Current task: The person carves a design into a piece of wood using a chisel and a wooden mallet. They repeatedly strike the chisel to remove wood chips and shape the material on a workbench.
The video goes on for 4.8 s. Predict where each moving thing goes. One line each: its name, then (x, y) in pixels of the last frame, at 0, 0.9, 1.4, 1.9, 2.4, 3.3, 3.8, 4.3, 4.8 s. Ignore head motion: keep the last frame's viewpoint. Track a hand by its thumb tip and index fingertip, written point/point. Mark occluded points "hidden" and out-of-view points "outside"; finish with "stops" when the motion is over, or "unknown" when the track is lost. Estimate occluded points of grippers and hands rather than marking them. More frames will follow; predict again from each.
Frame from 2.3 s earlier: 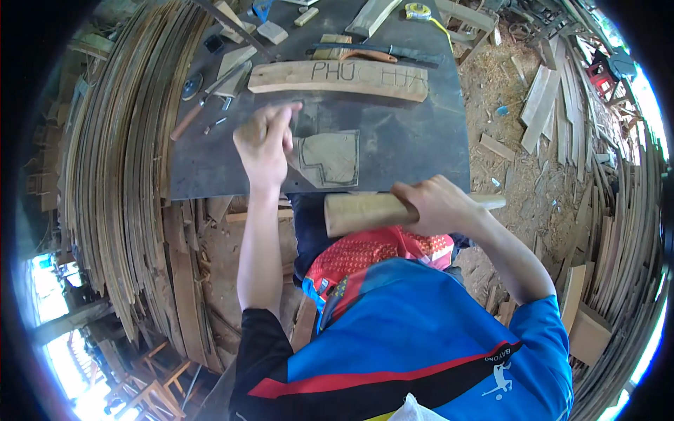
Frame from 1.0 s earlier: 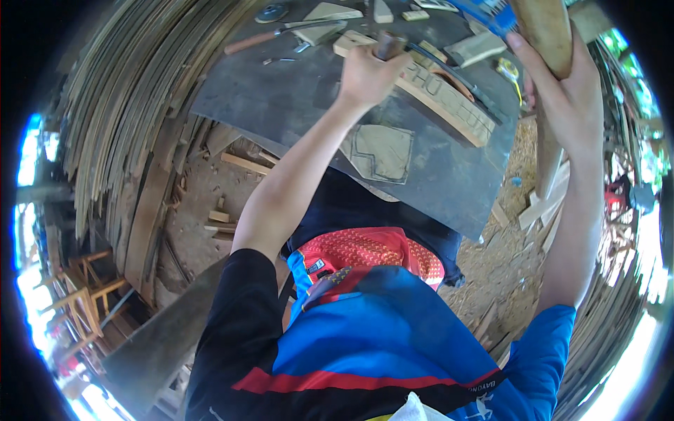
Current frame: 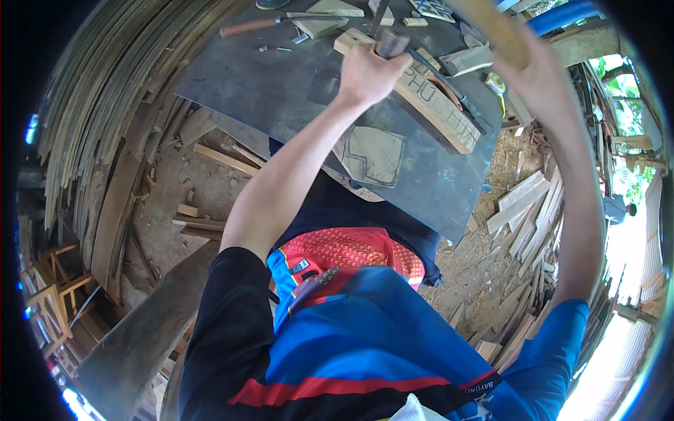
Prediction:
wooden mallet: (511, 47) (468, 61) (517, 96) (436, 199) (412, 160) (407, 150) (406, 152) (401, 152) (399, 155)
wooden-handled chisel: (384, 55) (375, 55) (379, 61) (365, 64) (352, 189) (323, 186) (319, 173) (274, 99) (279, 119)
small flat wood piece with drawn outline: (371, 155) (371, 155) (371, 155) (371, 155) (371, 155) (365, 146) (360, 158) (354, 163) (355, 164)
left hand: (405, 58)/(387, 74) (398, 61)/(381, 71) (398, 68)/(381, 80) (384, 63)/(385, 74) (380, 182)/(369, 181) (335, 208)/(330, 183) (336, 202)/(330, 187) (215, 54)/(235, 82) (206, 98)/(231, 126)
right hand: (494, 57)/(494, 26) (486, 89)/(483, 61) (482, 79)/(490, 55) (415, 200)/(426, 194) (411, 146)/(395, 149) (401, 147)/(392, 138) (401, 144)/(393, 140) (390, 144)/(384, 139) (391, 142)/(385, 139)

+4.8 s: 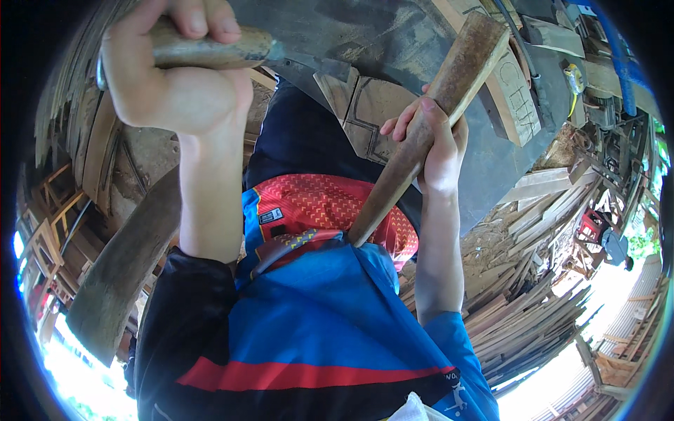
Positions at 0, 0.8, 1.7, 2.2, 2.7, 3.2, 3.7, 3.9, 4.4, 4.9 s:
wooden mallet: (434, 118) (431, 113) (465, 108) (631, 155) (558, 103) (531, 97) (598, 166) (469, 141) (419, 109) (416, 109)
wooden-handled chisel: (237, 47) (321, 19) outside (412, 5) (399, 11) (392, 19) outside outside outside (379, 57)
small flat wood piece with drawn outline: (366, 114) (374, 112) (402, 144) stops
left hand: (109, 47)/(150, 75) outside outside (449, 4)/outside (461, 12)/(437, 13) (453, 17)/(438, 18) outside/(418, 5) (441, 0)/(420, 6) outside outside
right hand: (429, 99)/(420, 87) (427, 99)/(416, 84) (447, 96)/(453, 92) unknown

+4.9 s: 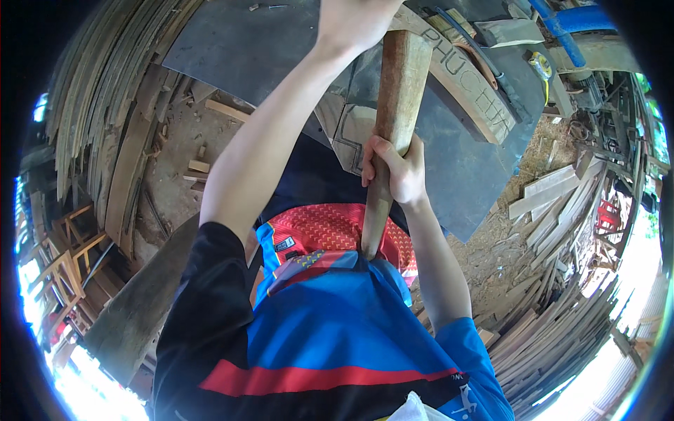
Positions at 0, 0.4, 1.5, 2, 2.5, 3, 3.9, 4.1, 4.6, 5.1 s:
wooden mallet: (392, 132) (394, 130) (378, 121) (382, 120) (377, 122) (371, 123) (505, 60) (614, 92) (597, 64) (491, 51)
wooden-handled chisel: (338, 93) (331, 178) (180, 85) (290, 46) (314, 14) (327, 4) (379, 15) (379, 13) (367, 9) (359, 6)
left hand: outside/(388, 8) (362, 203)/(343, 200) (83, 113)/(98, 118) outside/(273, 23) outside/(353, 17) outside/(358, 14) (409, 15)/(393, 19) (410, 17)/(397, 21) (396, 15)/(384, 16) (388, 14)/(372, 21)
right hand: (372, 137)/(372, 144) (369, 135)/(374, 136) (351, 131)/(360, 115) (353, 133)/(362, 120) (351, 134)/(360, 118) (346, 136)/(357, 118) (520, 49)/(520, 55) (545, 51)/(550, 40) (543, 21)/(547, 36) (476, 33)/(506, 44)

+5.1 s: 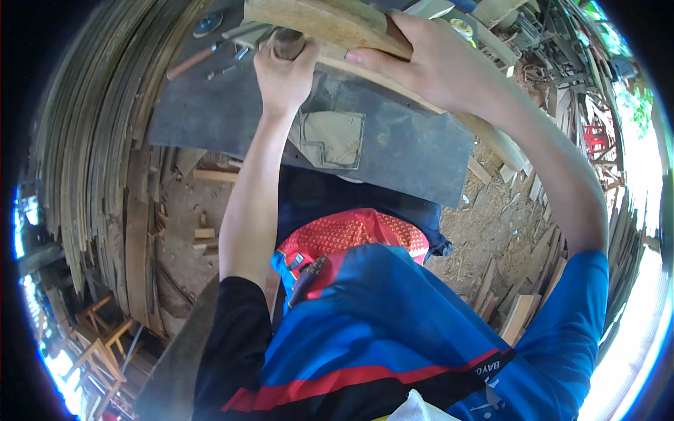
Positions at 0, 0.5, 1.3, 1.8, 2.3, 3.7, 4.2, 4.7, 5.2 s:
wooden mallet: (384, 40) (454, 59) (361, 117) (335, 110) (347, 110) (354, 106) (358, 99) (362, 98) (366, 98)
wooden-handled chisel: (288, 49) (291, 47) (251, 134) (253, 150) (259, 209) (255, 180) (294, 87) (254, 91) (259, 83)
small flat wood piece with drawn outline: (330, 139) (330, 139) (330, 139) (314, 149) (311, 140) (309, 139) (334, 122) (329, 113) (324, 113)
left hand: (310, 47)/(302, 57) (315, 43)/(305, 55) (274, 114)/(269, 124) (281, 131)/(272, 135) (254, 225)/(257, 225) (275, 167)/(270, 172) (324, 80)/(310, 93) (260, 80)/(256, 94) (277, 76)/(270, 91)
right hand: (364, 33)/(397, 28) (409, 44)/(423, 54) (347, 116)/(346, 122) (318, 114)/(325, 121) (334, 101)/(331, 111) (345, 91)/(342, 104) (346, 92)/(347, 99) (349, 92)/(348, 102) (355, 97)/(353, 108)

